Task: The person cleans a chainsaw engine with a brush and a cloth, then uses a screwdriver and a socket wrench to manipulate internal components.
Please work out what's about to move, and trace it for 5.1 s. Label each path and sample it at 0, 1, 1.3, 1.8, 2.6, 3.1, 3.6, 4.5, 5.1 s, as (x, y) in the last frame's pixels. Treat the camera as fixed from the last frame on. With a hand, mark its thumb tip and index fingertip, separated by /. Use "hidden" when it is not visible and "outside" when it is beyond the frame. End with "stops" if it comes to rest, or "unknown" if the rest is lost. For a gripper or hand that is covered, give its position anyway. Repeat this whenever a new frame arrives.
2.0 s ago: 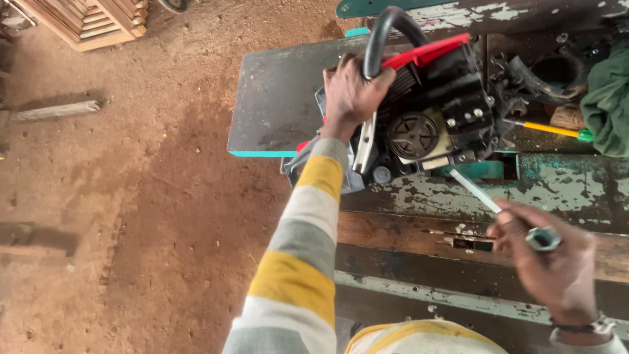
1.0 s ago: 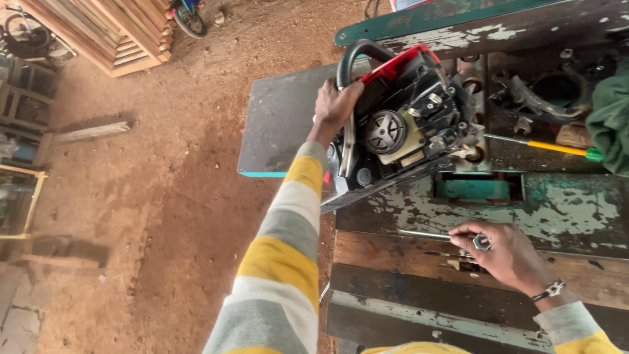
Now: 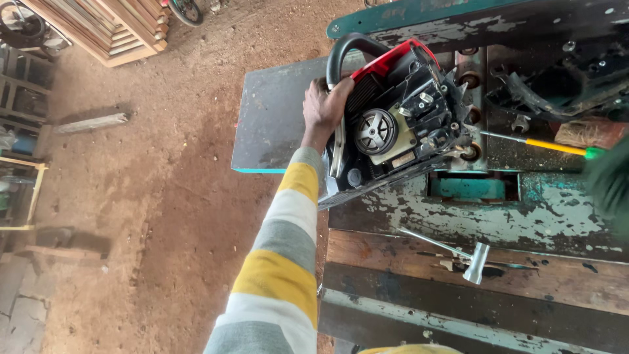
red-handled brush: (592, 134) (592, 134) (615, 148) (524, 215) (463, 266) (484, 257) (338, 246) (372, 253) (376, 260)
green and yellow screwdriver: (557, 148) (553, 172) stops
left hand: (351, 80)/(347, 75) (348, 88)/(340, 82) (349, 93)/(338, 75) (351, 103)/(328, 79) (355, 107)/(333, 83) (353, 107)/(331, 79) stops

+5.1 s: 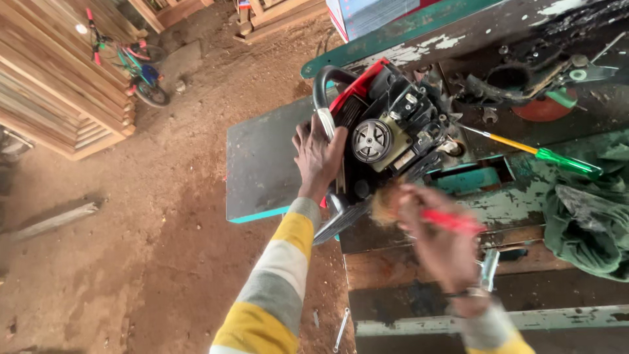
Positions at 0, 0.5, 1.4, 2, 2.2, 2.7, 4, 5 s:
red and black chainsaw body: (381, 135) (382, 136) (384, 142) (379, 126) (366, 124) (344, 138) (339, 139) (346, 146)
red-handled brush: (428, 214) (416, 216) (404, 216) (414, 226) (328, 184) (356, 195) (343, 222) (371, 216)
left hand: (345, 132)/(322, 114) (345, 133)/(322, 113) (346, 128)/(320, 111) (328, 166)/(310, 140) (323, 187)/(299, 163) (316, 189)/(293, 165) (313, 185)/(297, 163) (314, 191)/(300, 166)
right hand: (425, 197)/(419, 183) (413, 194)/(412, 181) (391, 182)/(394, 176) (382, 218)/(381, 204) (324, 181)/(312, 162) (354, 186)/(337, 170) (334, 218)/(332, 206) (348, 211)/(359, 209)

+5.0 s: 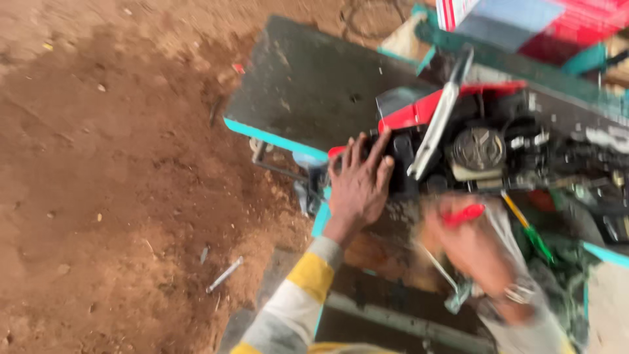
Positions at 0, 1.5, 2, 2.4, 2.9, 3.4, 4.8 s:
red and black chainsaw body: (462, 143) (465, 141) (464, 136) (460, 139) (450, 139) stops
red-handled brush: (450, 218) (379, 226) (434, 235) (497, 239) (447, 238) (440, 240) (362, 244)
left hand: (391, 163)/(386, 130) (300, 160)/(336, 153) (369, 179)/(385, 157) (369, 169)/(375, 156) (380, 158)/(365, 152) (378, 160)/(360, 154) (382, 162)/(367, 151)
right hand: (428, 202)/(434, 205) (362, 220)/(360, 212) (450, 228)/(427, 222) (463, 214)/(464, 199) (452, 223)/(442, 216) (422, 226)/(414, 224) (360, 230)/(359, 218)

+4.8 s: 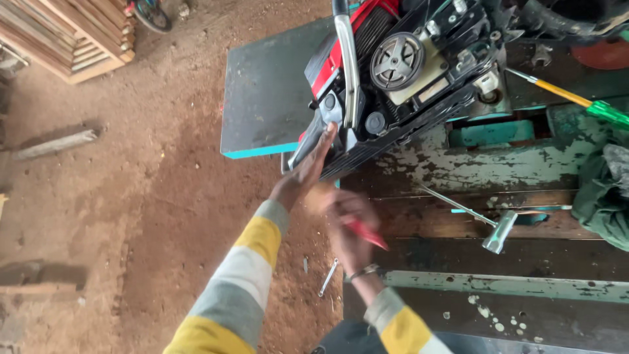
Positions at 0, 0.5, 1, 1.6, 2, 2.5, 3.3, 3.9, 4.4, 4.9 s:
red and black chainsaw body: (401, 65) (400, 52) (391, 64) (392, 65) (385, 70) (381, 71) (384, 73) (385, 70) (404, 61) (396, 62)
red-handled brush: (349, 220) (383, 202) (454, 169) (448, 179) (540, 139) (571, 110) (465, 167) (463, 161) (582, 113) (514, 82)
left hand: (326, 134)/(331, 125) (331, 137)/(335, 130) (338, 142)/(319, 131) (364, 165)/(336, 130) (370, 162)/(343, 133) (367, 165)/(343, 139) (360, 159)/(339, 132) (356, 158)/(340, 132) (353, 128)/(328, 117) (349, 84)/(331, 53)
right hand: (340, 208)/(337, 196) (387, 187)/(372, 176) (470, 176)/(458, 148) (445, 152)/(449, 131) (540, 103)/(536, 97) (552, 94)/(548, 80) (434, 149)/(427, 159) (431, 155)/(425, 164) (558, 98)/(541, 99) (484, 73)/(483, 59)

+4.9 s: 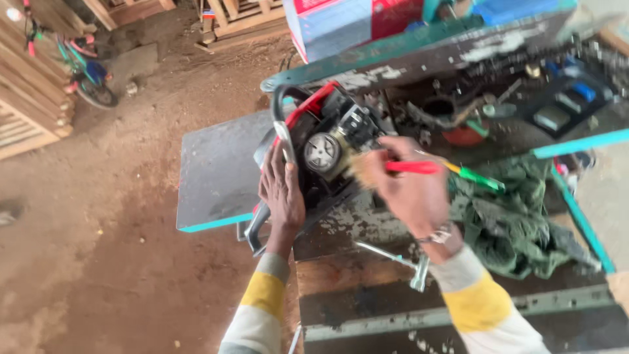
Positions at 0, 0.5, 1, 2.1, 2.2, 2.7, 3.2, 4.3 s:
red and black chainsaw body: (324, 149) (318, 152) (317, 153) (306, 154) (306, 154) (300, 147) (306, 158) (308, 149)
red-handled brush: (391, 167) (352, 204) (410, 108) (346, 148) (354, 125) (293, 193) (262, 96) (299, 167)
left hand: (291, 165)/(278, 142) (296, 168)/(274, 149) (314, 169)/(273, 153) (291, 169)/(271, 154) (288, 170)/(272, 154) (255, 181)/(271, 156) (239, 194)/(260, 164) (237, 200)/(256, 171)
right hand: (373, 162)/(372, 153) (335, 195)/(337, 195) (388, 106)/(390, 105) (326, 149)/(341, 161) (328, 139)/(346, 153) (288, 183)/(301, 185) (237, 107)/(248, 120) (289, 176)/(300, 182)

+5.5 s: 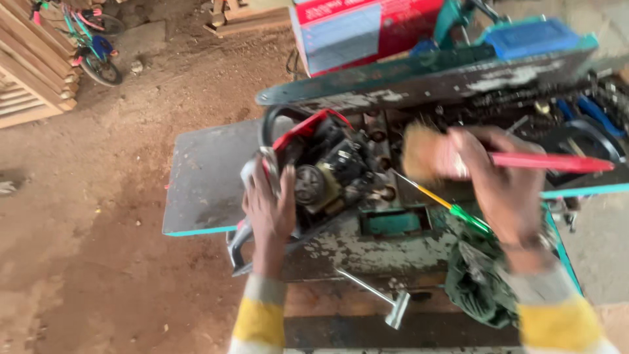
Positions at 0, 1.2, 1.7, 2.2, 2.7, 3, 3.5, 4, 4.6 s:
red and black chainsaw body: (314, 177) (313, 184) (306, 187) (319, 179) (331, 176) (335, 166) (328, 168) stops
red-handled brush: (496, 159) (384, 135) (405, 140) (390, 178) (397, 226) (394, 240) (429, 158) (434, 124) (423, 166)
left hand: (293, 179)/(272, 162) (277, 177)/(263, 157) (271, 180)/(256, 162) (272, 152)/(267, 153) (308, 118)/(304, 123) (318, 103)/(314, 110) (315, 108)/(311, 112) (313, 110)/(307, 112) (317, 104)/(312, 110)
right hand: (400, 195)/(398, 202) (367, 121)/(362, 120) (380, 143)/(375, 145) (373, 158)/(358, 155) (388, 196)/(380, 184) (382, 211)/(376, 198) (409, 145)/(405, 134) (417, 117)/(418, 104) (403, 157)/(400, 151)

